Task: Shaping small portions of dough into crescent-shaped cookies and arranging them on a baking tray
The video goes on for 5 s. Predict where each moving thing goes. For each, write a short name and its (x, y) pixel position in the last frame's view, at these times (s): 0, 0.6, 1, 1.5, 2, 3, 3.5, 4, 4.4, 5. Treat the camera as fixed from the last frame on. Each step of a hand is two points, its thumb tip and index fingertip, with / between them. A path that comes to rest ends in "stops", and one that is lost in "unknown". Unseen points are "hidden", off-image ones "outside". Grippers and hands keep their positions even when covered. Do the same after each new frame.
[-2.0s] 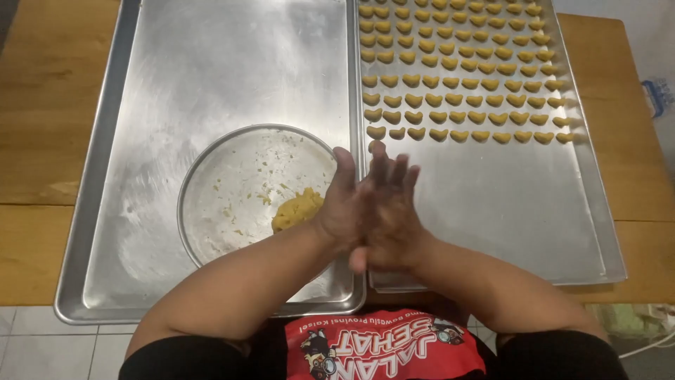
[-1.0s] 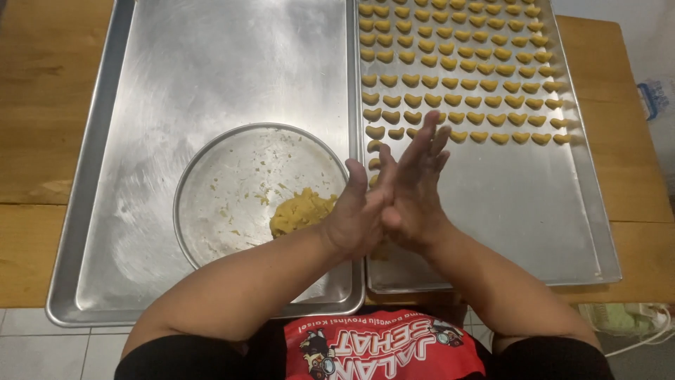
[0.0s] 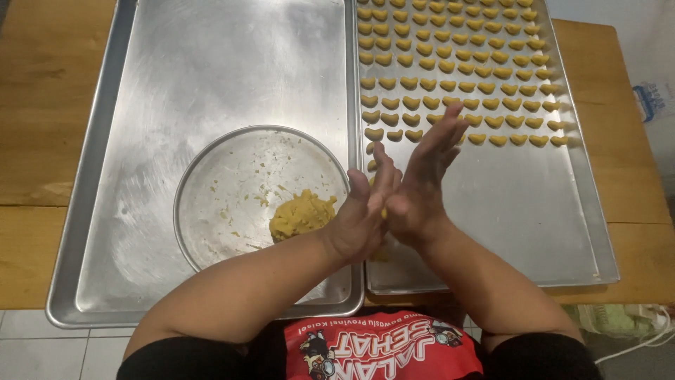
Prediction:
small yellow dough piece: hidden hidden (375, 215) (377, 205) (381, 204) (400, 190) (397, 249) (382, 270) stops
left hand: (345, 169)/(408, 143) (342, 165)/(413, 154) (345, 167)/(418, 141) (322, 157)/(408, 156) (328, 155)/(393, 141) (332, 153)/(360, 125) (343, 184)/(353, 164) (358, 199)/(359, 171) (359, 200)/(359, 171) (347, 194)/(355, 155)
right hand: (388, 216)/(440, 122) (358, 276)/(402, 175) (378, 221)/(430, 132) (421, 194)/(449, 109) (379, 213)/(380, 194) (402, 198)/(404, 182) (400, 254)/(400, 241) (388, 277)/(385, 266) (387, 273)/(385, 267) (388, 273)/(384, 262)

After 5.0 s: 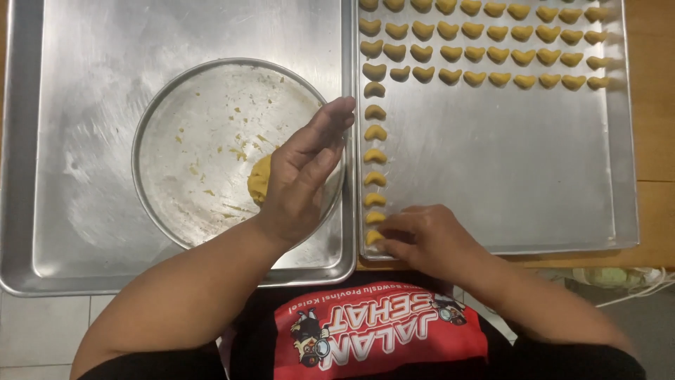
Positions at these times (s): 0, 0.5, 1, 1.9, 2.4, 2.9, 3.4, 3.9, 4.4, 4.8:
small yellow dough piece: (373, 236) (400, 197) (401, 94) stops
left hand: (331, 151)/(344, 98) (357, 166)/(364, 113) (369, 173)/(367, 118) (208, 68)/(231, 36) (235, 73)/(259, 45) (265, 90)/(329, 80) (246, 89)/(324, 77) (231, 110)/(347, 108) (340, 63)/(455, 57) (385, 63)/(489, 48)
right hand: (382, 239)/(378, 227) (402, 205)/(399, 193) (407, 94)/(407, 83) (300, 187)/(277, 146) (302, 181)/(294, 170) (319, 157)/(302, 138) (332, 149)/(303, 137) (321, 189)/(315, 69) (415, 163)/(466, 22) (423, 166)/(483, 40)

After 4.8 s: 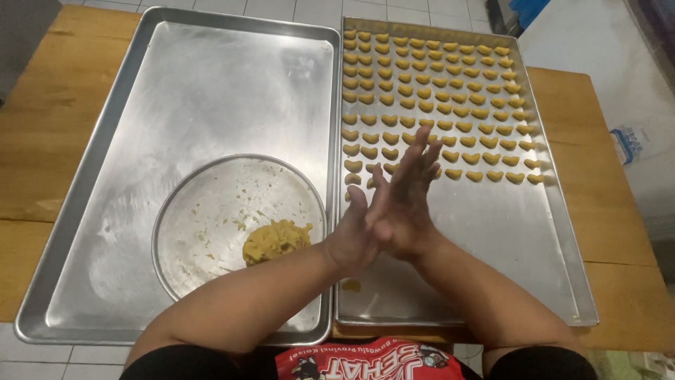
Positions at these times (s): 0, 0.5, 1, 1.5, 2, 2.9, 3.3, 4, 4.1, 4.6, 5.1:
small yellow dough piece: hidden hidden hidden hidden (368, 222) (372, 215) (385, 188) (372, 195) stops
left hand: (343, 164)/(417, 156) (361, 201)/(410, 176) (347, 204)/(396, 168) (340, 203)/(400, 168) (320, 177)/(391, 175) (352, 197)/(354, 162) (327, 169)/(326, 142) (315, 156)/(303, 135) (321, 156)/(307, 136) (320, 153)/(307, 134) (248, 152)/(262, 132)
right hand: (374, 237)/(406, 153) (362, 281)/(395, 191) (358, 301)/(385, 213) (360, 265)/(391, 181) (379, 209)/(388, 181) (369, 222)/(368, 207) (384, 195)/(386, 184) (377, 197)/(380, 189) (376, 197)/(379, 189) (394, 195)/(385, 189) (362, 208)/(358, 195)

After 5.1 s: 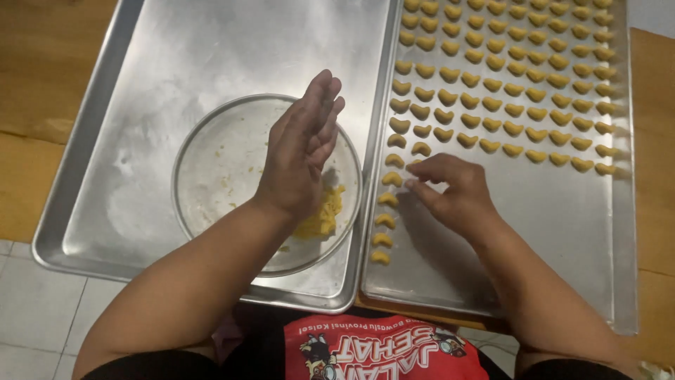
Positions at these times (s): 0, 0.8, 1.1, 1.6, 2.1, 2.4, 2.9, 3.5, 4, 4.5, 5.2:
small yellow dough piece: hidden hidden (353, 202) (394, 199) hidden hidden hidden hidden hidden (437, 225) (429, 212)
left hand: (305, 98)/(316, 73) (277, 111)/(303, 96) (305, 124)/(335, 110) (374, 128)/(445, 149) (404, 136)/(484, 144) (398, 278)/(463, 169) (450, 284)/(499, 192) (471, 252)/(490, 181) (473, 229)/(470, 162) (410, 159)/(463, 136) (404, 162)/(490, 140)
right hand: (410, 179)/(408, 164) (332, 222)/(330, 213) (363, 208)/(348, 198) (410, 211)/(409, 189) (416, 213)/(456, 119) (387, 242)/(413, 158) (425, 233)/(492, 134) (393, 294)/(457, 193) (390, 288)/(458, 203) (412, 272)/(482, 179) (419, 227)/(495, 137)

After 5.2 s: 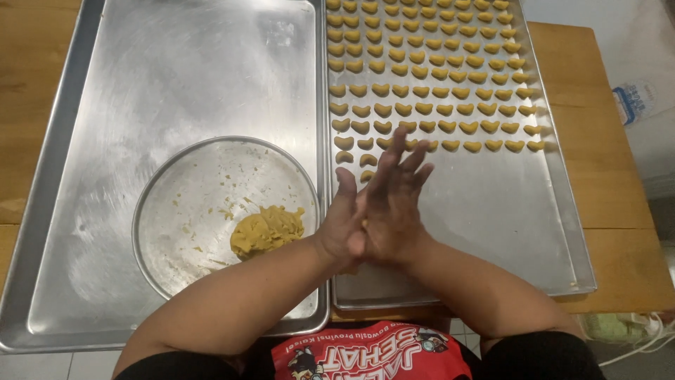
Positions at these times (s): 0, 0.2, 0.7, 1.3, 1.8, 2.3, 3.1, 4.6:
small yellow dough piece: (364, 218) (364, 215) (364, 210) (376, 208) (376, 188) (366, 190) (354, 195) hidden
left hand: (330, 178)/(406, 144) (323, 170)/(409, 158) (309, 159)/(374, 147) (360, 186)/(354, 149) (281, 148)/(288, 118) (294, 168)/(290, 146) (194, 141)/(218, 120) (273, 167)/(359, 168)
right hand: (359, 234)/(403, 142) (354, 233)/(388, 138) (362, 224)/(366, 193) (371, 213)/(366, 199) (382, 190)/(380, 177) (371, 192)/(372, 181) (278, 236)/(260, 217) (358, 201)/(337, 184)

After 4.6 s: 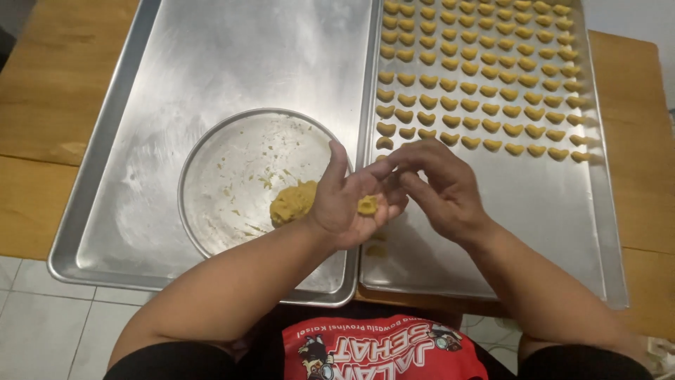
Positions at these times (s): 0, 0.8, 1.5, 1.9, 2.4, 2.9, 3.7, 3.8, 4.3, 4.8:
small yellow dough piece: (367, 205) (395, 213) hidden hidden hidden hidden (398, 208) (396, 208) (409, 221) (412, 225)
left hand: (325, 139)/(408, 151) (344, 146)/(428, 161) (386, 181)/(439, 152) (355, 160)/(419, 145) (357, 167)/(420, 148) (369, 170)/(420, 135) (348, 159)/(432, 161) (346, 157)/(427, 160) (378, 165)/(412, 146) (406, 191)/(395, 161)
right hand: (405, 181)/(387, 162) (381, 241)/(397, 155) (360, 287)/(379, 194) (369, 284)/(397, 193) (372, 283)/(400, 196) (392, 250)/(436, 161) (428, 187)/(489, 112) (421, 188)/(466, 133) (406, 230)/(405, 213) (402, 229)/(403, 218)

